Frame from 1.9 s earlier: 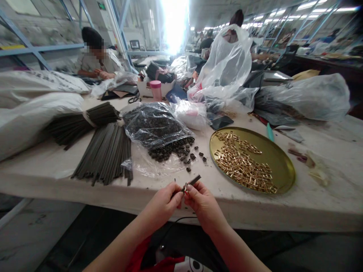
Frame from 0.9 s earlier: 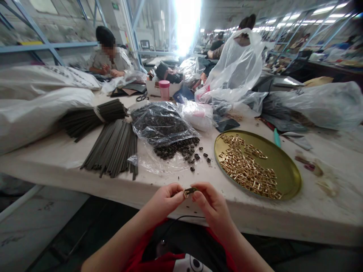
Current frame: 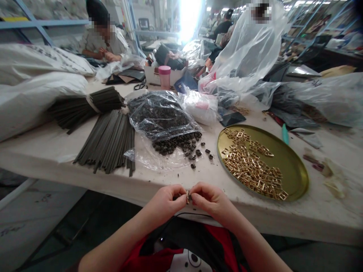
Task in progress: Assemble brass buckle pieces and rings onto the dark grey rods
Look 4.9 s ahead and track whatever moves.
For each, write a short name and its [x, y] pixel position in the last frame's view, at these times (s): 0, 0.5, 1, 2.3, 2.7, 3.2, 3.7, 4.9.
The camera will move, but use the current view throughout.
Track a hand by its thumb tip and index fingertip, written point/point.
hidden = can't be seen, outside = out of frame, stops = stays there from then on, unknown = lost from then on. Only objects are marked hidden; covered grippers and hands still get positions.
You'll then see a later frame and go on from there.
dark grey strap rod: [184, 196] [184, 191] [189, 205] [186, 173] [188, 184] [188, 188] [190, 184] [189, 214]
brass buckle: [188, 197] [188, 190] [186, 196] [192, 171] [191, 181] [189, 187] [188, 179] [195, 213]
left hand: [188, 197]/[187, 204] [190, 194]/[186, 202] [181, 201]/[183, 211] [185, 174]/[185, 181] [187, 186]/[187, 192] [190, 190]/[191, 195] [184, 184]/[188, 179] [183, 222]/[193, 193]
right hand: [192, 197]/[191, 199] [193, 193]/[194, 193] [195, 203]/[190, 203] [192, 171]/[195, 176] [193, 185]/[193, 186] [191, 192]/[191, 189] [190, 185]/[188, 183] [188, 219]/[185, 217]

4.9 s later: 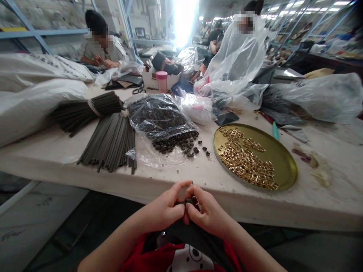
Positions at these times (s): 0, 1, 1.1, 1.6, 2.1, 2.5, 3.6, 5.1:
dark grey strap rod: [189, 202] [186, 197] [187, 199] [188, 206] [190, 207] [191, 203] hidden [178, 161]
left hand: [184, 209]/[192, 184] [181, 196]/[185, 188] [182, 198]/[187, 189] [183, 206]/[187, 192] [187, 208]/[186, 221] [189, 205]/[189, 216] [185, 204]/[184, 212] [160, 178]/[163, 179]
right hand: [188, 206]/[185, 204] [191, 196]/[189, 197] [191, 197]/[189, 198] [191, 205]/[190, 205] [195, 207]/[192, 207] [195, 205]/[190, 198] [193, 206]/[192, 206] [209, 166]/[205, 163]

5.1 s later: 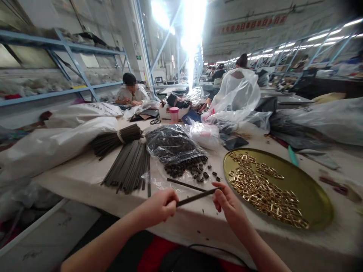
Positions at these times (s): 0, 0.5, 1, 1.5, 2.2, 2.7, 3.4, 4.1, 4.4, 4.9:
dark grey strap rod: [190, 199] [186, 218] [182, 205] [194, 191] [197, 194] [197, 183] [199, 182] [188, 200] [200, 192] [198, 194]
small dark ring: hidden hidden hidden [203, 184] [201, 188] [200, 182] [202, 179] [203, 188] [204, 189] [206, 192]
left hand: [171, 200]/[174, 201] [195, 210]/[199, 204] [189, 197]/[192, 194] [193, 194]/[192, 198] [200, 194]/[201, 201] [201, 186]/[199, 192] [198, 187]/[203, 189] [203, 188]/[201, 190] [202, 190]/[199, 197] [197, 194]/[196, 202]
right hand: [218, 191]/[214, 187] [211, 182]/[207, 181] [204, 179]/[205, 180] [206, 185]/[203, 183] [203, 192]/[206, 196] [202, 184]/[205, 187] [203, 175]/[207, 181] [203, 183]/[208, 190] [207, 185]/[212, 192] [209, 191]/[210, 197]

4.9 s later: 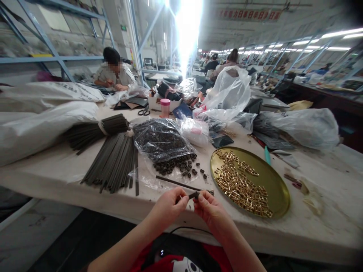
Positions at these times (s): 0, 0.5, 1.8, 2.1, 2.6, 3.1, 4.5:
dark grey strap rod: [188, 197] [188, 198] [194, 182] [193, 185] [185, 184] [180, 179] [181, 179]
small dark ring: [196, 195] [194, 195] hidden hidden hidden [177, 183] [178, 182]
brass buckle: hidden hidden hidden hidden [212, 164] [188, 181] [187, 181]
left hand: [187, 198]/[186, 204] [189, 198]/[188, 207] [194, 182]/[193, 191] [194, 188]/[193, 196] [187, 188]/[187, 195] [186, 180]/[185, 185] [186, 182]/[186, 186]
right hand: [199, 195]/[199, 199] [196, 195]/[196, 196] [217, 170]/[215, 167] [215, 168]/[214, 165] [211, 167]/[210, 166] [189, 181]/[193, 183] [189, 183]/[191, 183]

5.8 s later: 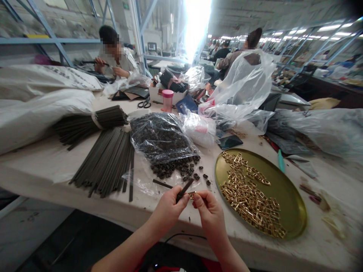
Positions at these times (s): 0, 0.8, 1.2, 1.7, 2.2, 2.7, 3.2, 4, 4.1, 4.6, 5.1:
dark grey strap rod: [182, 193] [182, 191] [183, 191] [184, 195] [183, 196] [184, 197] [183, 196] [183, 199] [183, 199] [182, 204] [183, 207]
small dark ring: [179, 196] [179, 196] [180, 196] [180, 201] [179, 203] [179, 204] [178, 202] [177, 203] [177, 203] [177, 209] [177, 212]
brass buckle: [192, 195] [191, 196] [192, 199] [192, 202] [193, 206] [194, 208] [192, 204] [188, 204] [187, 204] [187, 215] [187, 219]
left hand: [190, 196]/[188, 201] [189, 195]/[187, 202] [191, 196]/[189, 203] [193, 204]/[191, 207] [193, 207]/[191, 214] [194, 209]/[191, 215] [190, 206]/[188, 211] [188, 203]/[188, 210] [187, 205]/[189, 209] [186, 211]/[183, 219] [186, 217]/[184, 222]
right hand: [195, 196]/[193, 201] [192, 197]/[190, 200] [192, 199]/[193, 202] [191, 200]/[194, 205] [192, 203]/[195, 206] [194, 206]/[196, 207] [194, 205]/[193, 204] [191, 211]/[188, 208] [191, 213]/[187, 210] [190, 219]/[182, 212] [189, 223]/[184, 217]

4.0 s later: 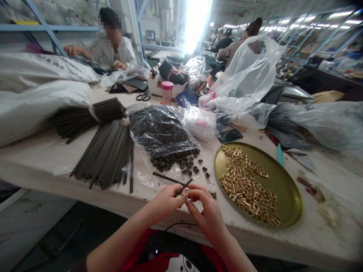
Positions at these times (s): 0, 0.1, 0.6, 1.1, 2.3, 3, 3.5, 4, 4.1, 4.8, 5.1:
dark grey strap rod: [181, 190] [181, 190] [181, 195] [182, 198] [185, 196] [183, 195] [183, 193] [180, 206] [180, 210] [175, 214] [179, 203]
small dark ring: [176, 193] [176, 194] [176, 199] [176, 202] [179, 200] [178, 199] [177, 198] hidden hidden hidden hidden
brass buckle: [187, 194] [186, 194] [186, 204] [186, 209] hidden [189, 199] [189, 194] [187, 203] [186, 205] [179, 213] [186, 201]
left hand: [186, 194]/[187, 200] [186, 195]/[188, 200] [184, 202]/[181, 208] [184, 207]/[183, 212] [185, 200]/[185, 205] [186, 200]/[184, 207] [188, 199]/[185, 204] [188, 212]/[184, 225] [188, 218]/[183, 231] [182, 223]/[178, 237] [180, 208]/[179, 217]
right hand: [189, 201]/[187, 198] [189, 203]/[186, 200] [189, 209]/[180, 202] [188, 212]/[182, 207] [186, 199]/[186, 201] [188, 199]/[188, 197] [190, 196]/[189, 196] [192, 199]/[189, 197] [190, 203]/[187, 200] [180, 211]/[175, 203] [186, 200]/[182, 196]

